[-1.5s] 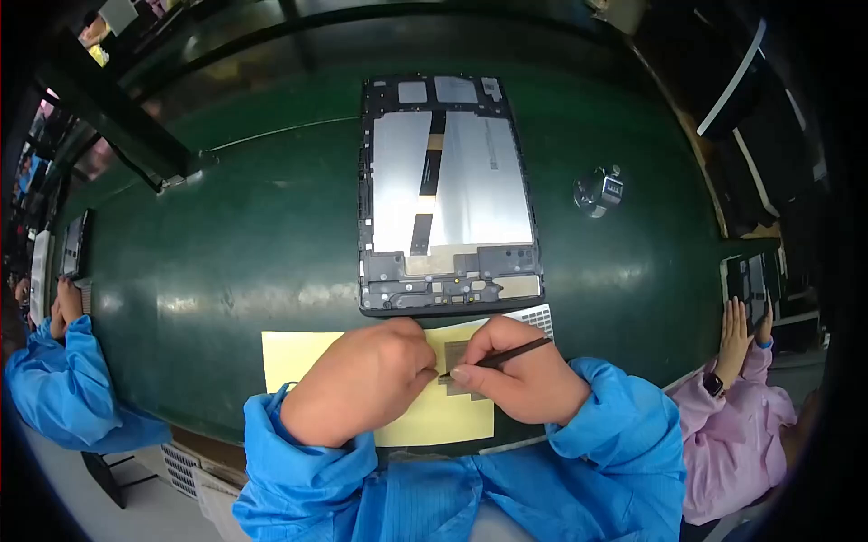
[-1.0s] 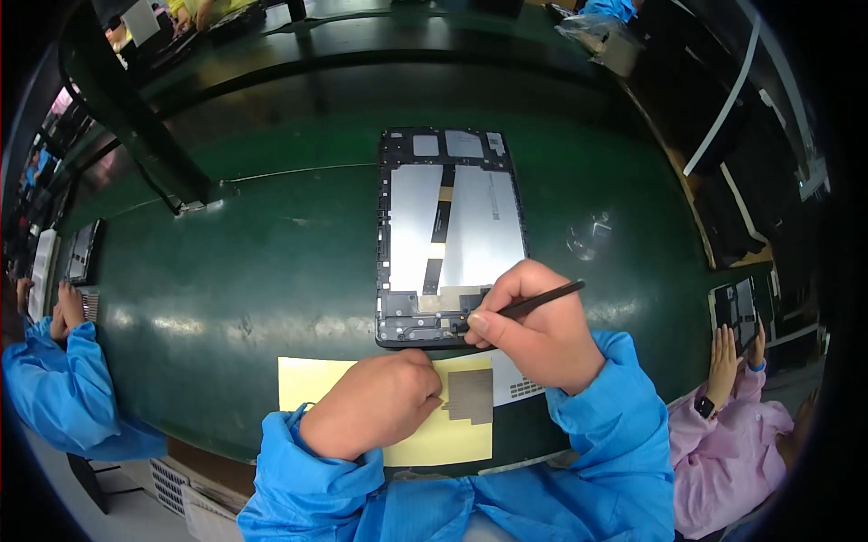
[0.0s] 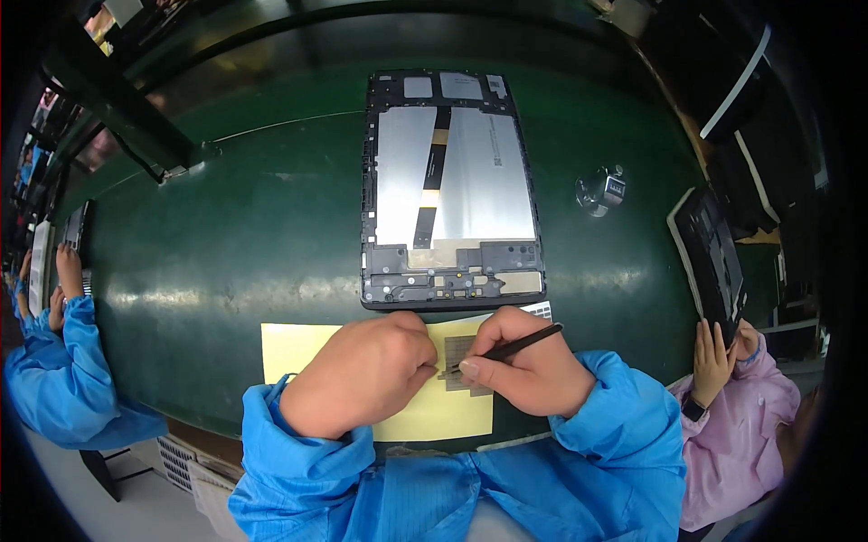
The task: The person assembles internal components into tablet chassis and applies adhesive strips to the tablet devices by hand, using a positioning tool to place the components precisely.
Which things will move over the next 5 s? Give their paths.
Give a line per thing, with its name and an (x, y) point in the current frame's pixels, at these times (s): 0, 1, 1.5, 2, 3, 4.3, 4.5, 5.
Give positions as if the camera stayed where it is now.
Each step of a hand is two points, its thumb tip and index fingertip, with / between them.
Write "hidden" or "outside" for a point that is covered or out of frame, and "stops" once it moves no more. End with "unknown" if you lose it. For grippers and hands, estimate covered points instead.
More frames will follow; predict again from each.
black tweezers: (505, 350) (560, 266) (558, 282) (562, 267) (580, 256) (515, 247) (517, 246) (506, 348)
black and silver tablet chassis: (450, 186) (450, 186) (450, 186) (450, 186) (425, 162) (183, 256) stops
left hand: (426, 369)/(419, 370) (425, 374)/(419, 368) (429, 378)/(422, 372) (421, 380)/(411, 374) (406, 281)/(405, 229) (419, 257)/(398, 221) (411, 260)/(396, 227) (413, 262)/(403, 225)
right hand: (464, 372)/(477, 358) (505, 283)/(520, 273) (500, 303)/(514, 287) (511, 283)/(527, 262) (556, 228)/(557, 217) (493, 266)/(497, 244) (495, 262)/(498, 240) (468, 372)/(476, 366)

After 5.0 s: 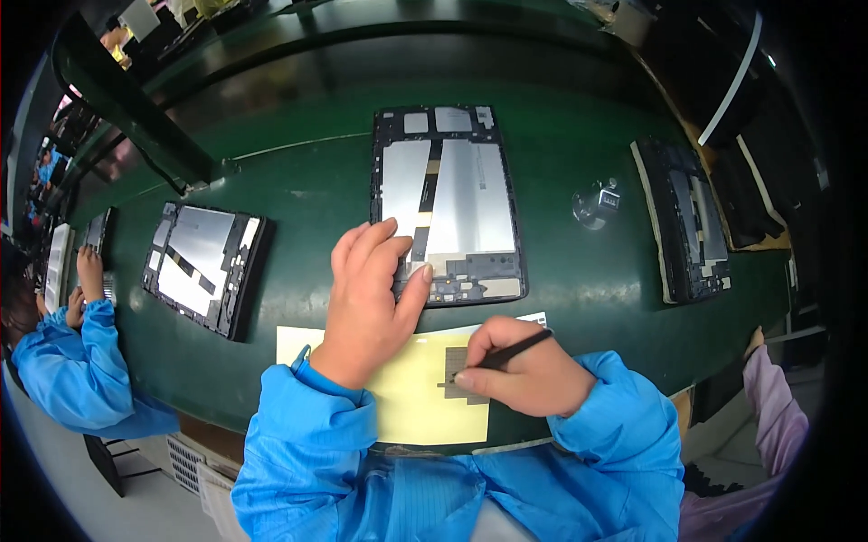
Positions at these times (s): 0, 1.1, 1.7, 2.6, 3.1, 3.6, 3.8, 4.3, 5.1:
black tweezers: (502, 355) (500, 263) (500, 278) (498, 357) (532, 263) (531, 266) (528, 270) (501, 283) (501, 290)
right hand: (465, 377)/(473, 372) (464, 288)/(481, 276) (453, 300)/(469, 287) (463, 380)/(474, 368) (493, 277)/(508, 268) (488, 289)/(501, 276) (487, 298)/(497, 282) (454, 299)/(467, 288) (456, 307)/(466, 296)

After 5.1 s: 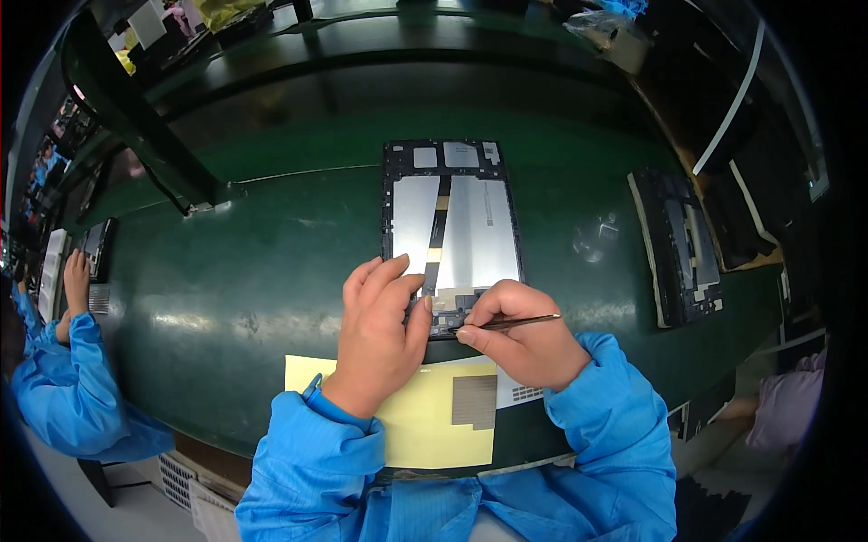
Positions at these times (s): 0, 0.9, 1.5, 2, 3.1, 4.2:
black tweezers: (507, 322) (581, 342) (563, 375) (572, 362) (516, 343) (528, 288)
black and silver tablet chassis: (450, 234) (450, 234) (450, 234) (450, 234) (450, 234) (349, 249)
left hand: (420, 304)/(420, 279) (414, 303)/(413, 279) (486, 430)/(500, 398) (485, 426)/(498, 396) (445, 373)/(448, 342) (314, 316)/(321, 276)
right hand: (463, 338)/(474, 328) (549, 355)/(558, 345) (529, 392)/(540, 378) (535, 383)/(546, 376) (475, 347)/(486, 339) (512, 268)/(517, 266)

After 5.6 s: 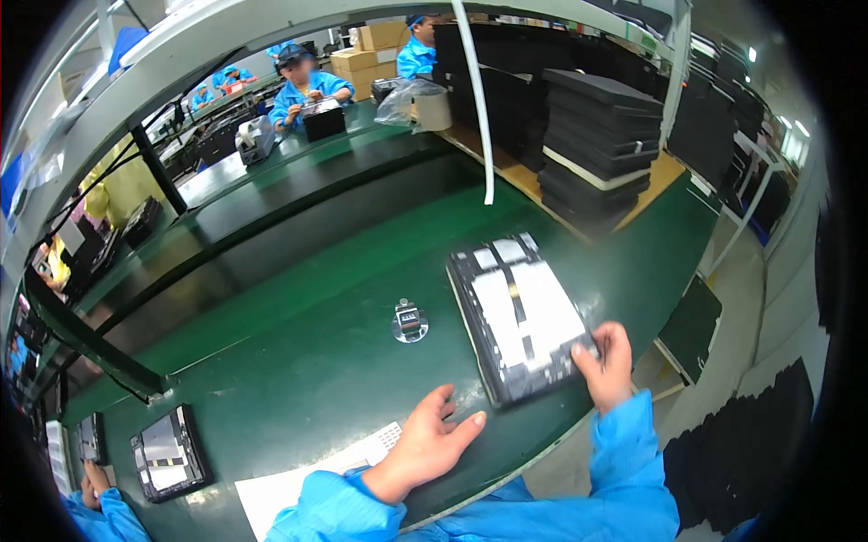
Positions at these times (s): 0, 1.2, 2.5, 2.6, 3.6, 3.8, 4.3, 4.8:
black tweezers: hidden (392, 392) (395, 380) (394, 380) (432, 433) (433, 438) (443, 444) (432, 416)
black and silver tablet chassis: (519, 314) (309, 362) stops
left hand: (479, 417)/(448, 390) (284, 424)/(280, 401) (323, 430)/(265, 389) (323, 430)/(266, 389) (392, 485)/(380, 454) (390, 484)/(377, 454) (394, 485)/(381, 454) (365, 474)/(349, 456)
right hand: (574, 350)/(594, 338) (353, 395)/(372, 376) (357, 384)/(371, 365) (356, 384)/(368, 363) (406, 454)/(408, 443) (408, 459)/(412, 446) (419, 464)/(423, 453) (405, 434)/(412, 427)

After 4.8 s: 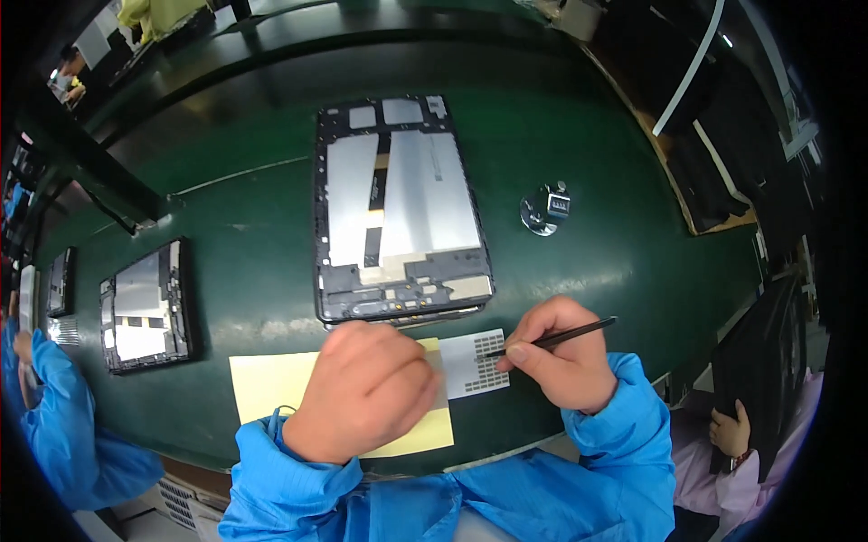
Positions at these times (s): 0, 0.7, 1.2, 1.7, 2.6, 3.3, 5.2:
black tweezers: (553, 337) (491, 292) (489, 314) (513, 302) (483, 374) (481, 362) (468, 281)
left hand: (428, 390)/(425, 365) (393, 350)/(385, 318) (392, 354)/(392, 328) (409, 379)/(397, 376) (397, 391)/(395, 371) (398, 404)/(383, 385) (406, 397)/(389, 382)
right hand: (510, 351)/(519, 344) (435, 316)/(449, 302) (435, 325)/(451, 313) (452, 315)/(468, 299) (440, 401)/(452, 388) (437, 383)/(450, 368) (415, 302)/(429, 291)

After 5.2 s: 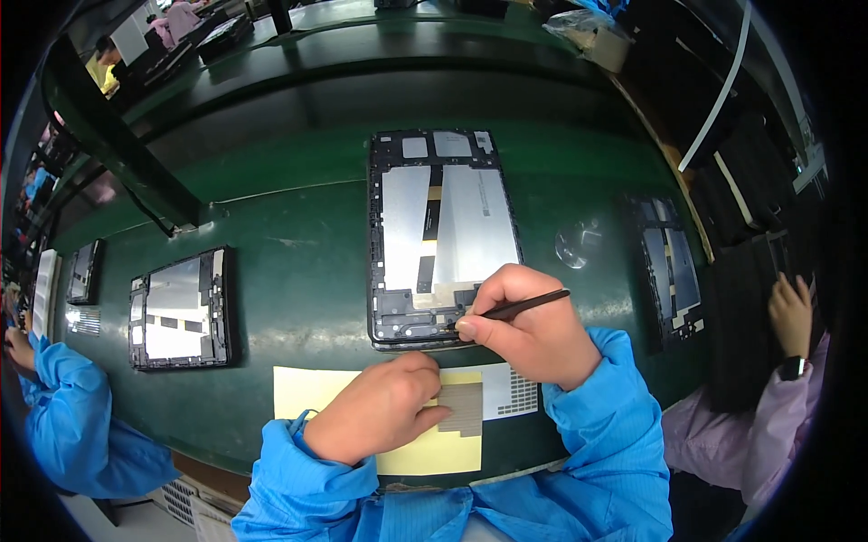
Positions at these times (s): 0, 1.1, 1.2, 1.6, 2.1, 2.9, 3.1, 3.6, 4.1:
black tweezers: (513, 309) (496, 370) (497, 370) (498, 365) (550, 311) (543, 318) (588, 291) stops
black and silver tablet chassis: (442, 233) (442, 233) (442, 233) (442, 233) (442, 233) (442, 233) (442, 233) (440, 232) (429, 219)
left hand: (442, 415)/(427, 400) (442, 417)/(430, 397) (442, 418)/(431, 398) (443, 417)/(428, 399) (442, 417)/(425, 401) (441, 418)/(424, 401) (441, 419)/(424, 405) (382, 313)/(373, 282) (420, 366)/(417, 298)
right hand: (463, 326)/(476, 316) (457, 391)/(467, 381) (457, 391)/(467, 381) (459, 385)/(470, 377) (497, 324)/(514, 315) (494, 333)/(508, 320) (536, 289)/(549, 282) (503, 288)/(516, 268) (560, 278)/(568, 261)

